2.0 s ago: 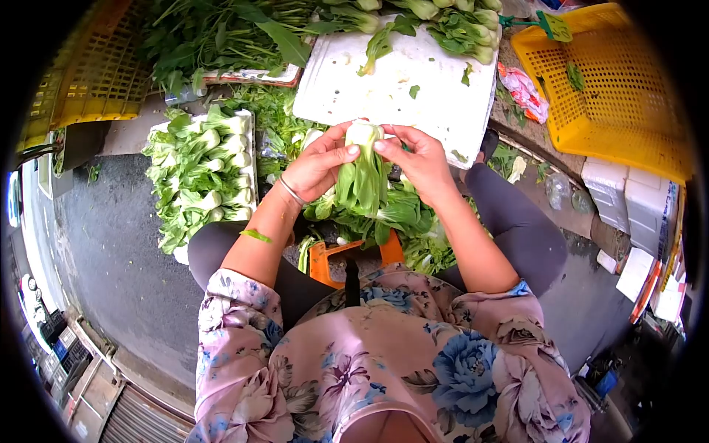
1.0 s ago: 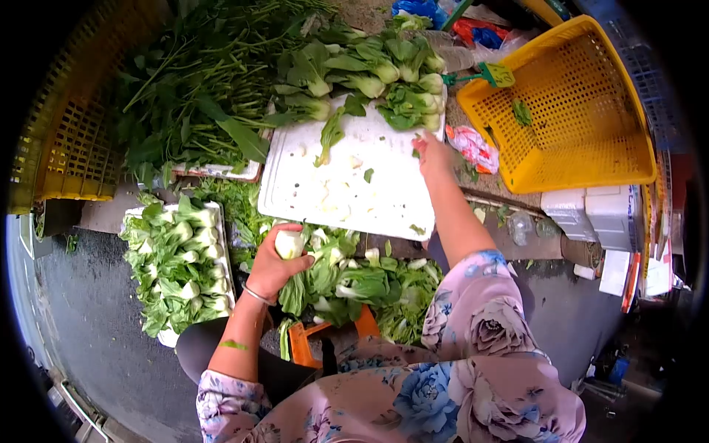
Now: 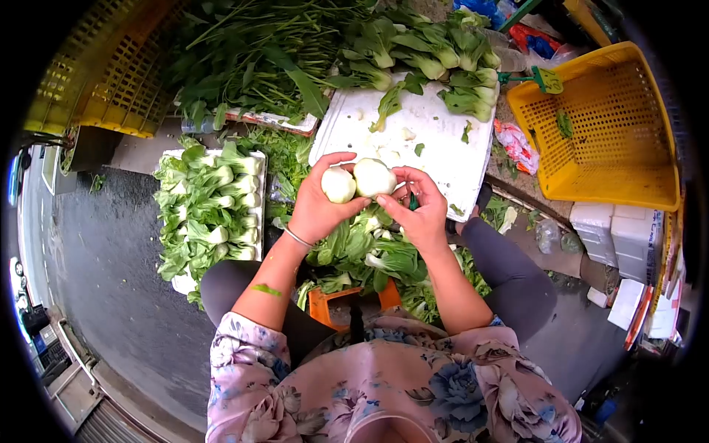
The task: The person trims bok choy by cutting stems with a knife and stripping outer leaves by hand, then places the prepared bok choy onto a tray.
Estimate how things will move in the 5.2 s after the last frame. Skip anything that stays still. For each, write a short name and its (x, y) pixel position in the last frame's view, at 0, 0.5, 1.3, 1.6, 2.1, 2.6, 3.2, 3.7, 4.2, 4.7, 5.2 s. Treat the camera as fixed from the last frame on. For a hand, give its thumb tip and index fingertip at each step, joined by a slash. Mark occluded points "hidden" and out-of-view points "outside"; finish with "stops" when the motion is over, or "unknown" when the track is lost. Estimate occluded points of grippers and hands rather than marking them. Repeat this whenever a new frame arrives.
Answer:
small green-handled knife: (412, 199) (364, 177) hidden hidden hidden hidden hidden hidden hidden hidden hidden
bok choy head: (338, 186) (337, 193) (321, 240) (315, 220) (335, 220) (337, 199) (342, 198) (397, 210) (381, 199) (332, 186) (381, 231)
bok choy head: (374, 179) (363, 175) (364, 244) (357, 221) (368, 227) (356, 215) (353, 217) (396, 250) (395, 243) (337, 243) (367, 283)
left hand: (369, 204)/(356, 163) (359, 195)/(338, 166) (348, 221)/(357, 208) (331, 188)/(353, 193) (346, 187)/(355, 191) (360, 225)/(344, 169) (362, 227)/(343, 167) (397, 267)/(412, 197) (385, 273)/(381, 178) (344, 268)/(308, 158) (378, 288)/(342, 182)
right hand: (381, 199)/(396, 170) (364, 190)/(381, 158) (399, 242)/(399, 229) (396, 223)/(412, 212) (369, 192)/(369, 181) (370, 208)/(369, 183) (378, 215)/(378, 191) (433, 246)/(432, 204) (459, 227)/(444, 209) (401, 224)/(382, 188) (376, 237)/(377, 195)

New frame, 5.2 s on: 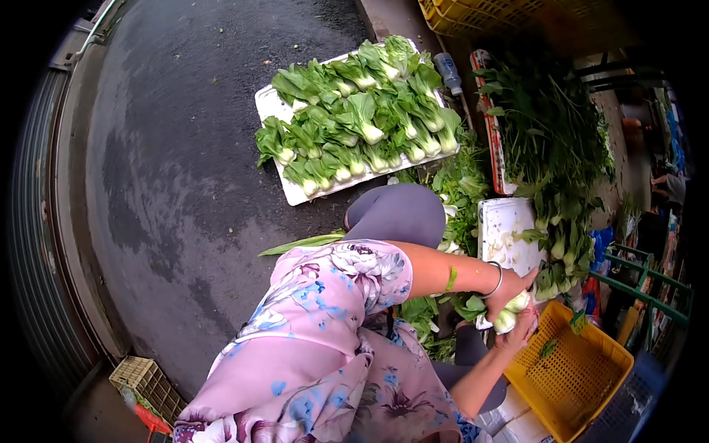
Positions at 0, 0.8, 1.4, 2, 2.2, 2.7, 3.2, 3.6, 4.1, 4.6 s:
small green-handled knife: hidden (568, 287) (417, 138) (426, 107) (433, 113) (482, 152) (532, 285) (532, 287) (532, 290) (528, 302)
bok choy head: (515, 301) (535, 250) (299, 108) (299, 87) (299, 87) hidden hidden hidden hidden hidden
bok choy head: (501, 319) (562, 249) (281, 97) (279, 101) (280, 92) hidden hidden hidden hidden hidden
bok choy head: (550, 287) (550, 287) (550, 287) (550, 287) (550, 287) (550, 287) (550, 287) (538, 279) (541, 279) (528, 284)
left hand: (486, 323)/(535, 266) (560, 256)/(529, 254) (301, 100)/(289, 103) (280, 103)/(259, 106) (320, 104)/(309, 97) (376, 131)/(377, 126) (578, 287)/(580, 277) (512, 277)/(516, 267) (515, 276)/(538, 260) (509, 285)/(526, 275)
right hand: (529, 306)/(527, 285) (567, 266)/(572, 263) (415, 135)/(419, 128) (412, 108)/(415, 107) (417, 114)/(419, 113) (474, 148)/(462, 135) (536, 275)/(529, 274) (545, 291)/(534, 295) (530, 275)/(538, 274) (529, 311)/(532, 298)

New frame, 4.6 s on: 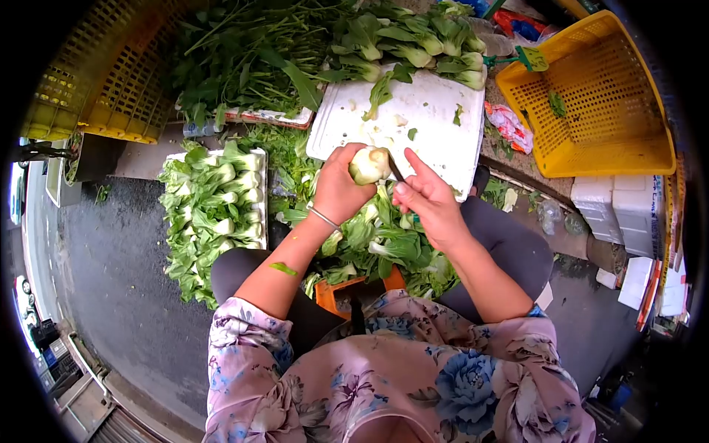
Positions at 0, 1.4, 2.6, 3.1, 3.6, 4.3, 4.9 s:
small green-handled knife: (397, 173) (380, 217) hidden (402, 205) (402, 192) (465, 139) (483, 75)
bok choy head: (369, 165) (359, 210) (369, 213) (369, 203) (380, 222) (360, 183) (350, 129)
left hand: (372, 184)/(370, 154) (357, 228)/(373, 206) (367, 237)/(363, 205) (365, 218)/(366, 195) (383, 213)/(377, 202) (363, 178)/(367, 165) (364, 155)/(357, 149)
right hand: (398, 187)/(406, 155) (385, 224)/(381, 209) (382, 210)/(385, 195) (389, 220)/(396, 204) (390, 196)/(389, 209) (456, 133)/(448, 133) (477, 73)/(483, 80)

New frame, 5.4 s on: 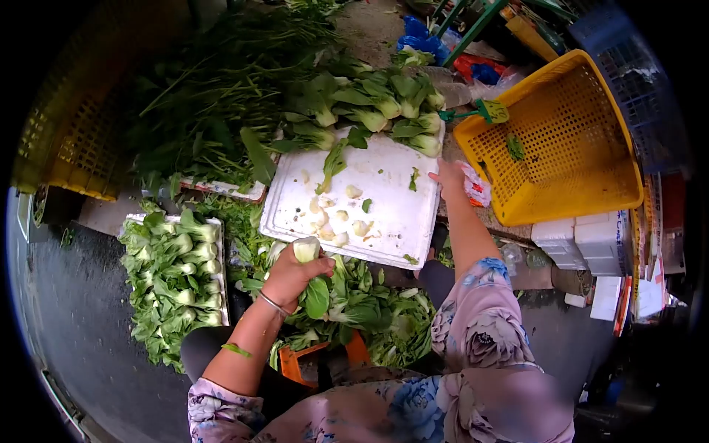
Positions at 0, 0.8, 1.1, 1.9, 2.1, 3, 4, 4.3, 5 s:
small green-handled knife: (448, 138) (461, 149) (445, 164) (347, 253) (346, 260) (352, 249) (367, 254) (379, 280) (363, 260)
bok choy head: (309, 260) (295, 247) (321, 255) (317, 259) (319, 264) (313, 271) (296, 316) (296, 314) (304, 303)
bok choy head: (419, 125) (420, 137) (398, 209) (345, 245) (350, 251) (343, 264) (326, 306) (320, 321) (334, 308)
left hand: (331, 262)/(324, 255) (317, 251)/(312, 245) (343, 268)/(328, 251) (342, 264)/(325, 237) (344, 269)/(328, 241) (344, 281)/(328, 251) (326, 282)/(339, 283) (311, 313)/(330, 297) (331, 271)/(345, 270)
right hand: (441, 159)/(445, 161) (449, 136)/(463, 150) (422, 203)/(438, 181) (353, 267)/(365, 227) (354, 273)/(366, 230) (358, 264)/(356, 236) (355, 277)/(349, 266) (378, 293)/(372, 287) (356, 263)/(348, 260)

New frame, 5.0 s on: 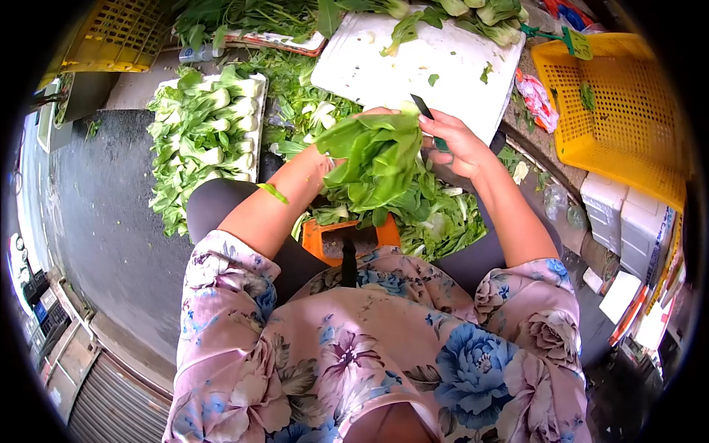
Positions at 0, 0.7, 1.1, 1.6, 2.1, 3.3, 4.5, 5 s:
small green-handled knife: (429, 117) (431, 107) (434, 108) (436, 140) (442, 91) hidden hidden (409, 111)
bok choy head: (352, 146) (362, 159) (363, 157) (356, 130) (385, 109) hidden hidden hidden
bok choy head: (390, 153) (401, 156) (400, 157) (384, 137) (421, 116) hidden hidden hidden
bok choy head: (495, 32) (495, 32) (495, 32) (495, 32) (495, 32) (495, 32) (404, 113) (380, 108)
left hand: (394, 112)/(409, 119) (393, 123)/(404, 121) (398, 144)/(406, 131) (382, 148)/(382, 120) (407, 148)/(411, 111) (203, 181)/(207, 155) (272, 116)/(270, 76) (392, 126)/(379, 90)
right hand: (422, 116)/(410, 116) (417, 120)/(411, 100) (413, 132)/(408, 107) (419, 151)/(412, 120) (447, 99)/(431, 88) (392, 128)/(401, 116) (448, 117)/(452, 96) (418, 128)/(412, 95)

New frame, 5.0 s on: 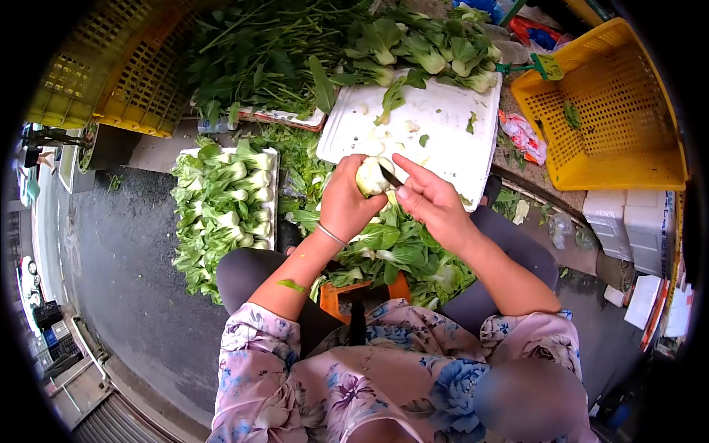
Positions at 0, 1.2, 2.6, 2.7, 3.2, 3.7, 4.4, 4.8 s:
small green-handled knife: (392, 178) (394, 199) (412, 155) (423, 174) (395, 164) (413, 174) hidden hidden
bok choy head: (374, 176) (378, 217) (369, 174) (372, 184) (367, 184) (360, 189) (350, 218) (355, 221)
bok choy head: (370, 73) (370, 73) (364, 141) (375, 162) (387, 158) (394, 173) (393, 211) (396, 212)
left hand: (384, 192)/(369, 162) (373, 235)/(380, 204) (367, 177)/(349, 133) (385, 197)/(377, 163) (378, 187)/(375, 155) (381, 199)/(375, 174) (379, 218)/(386, 192) (382, 218)/(387, 199)
right hand: (399, 192)/(395, 163) (389, 214)/(378, 186) (378, 165)/(389, 124) (390, 181)/(397, 142) (401, 175)/(404, 146) (418, 179)/(406, 163) (416, 195)/(400, 189) (415, 192)/(407, 190)

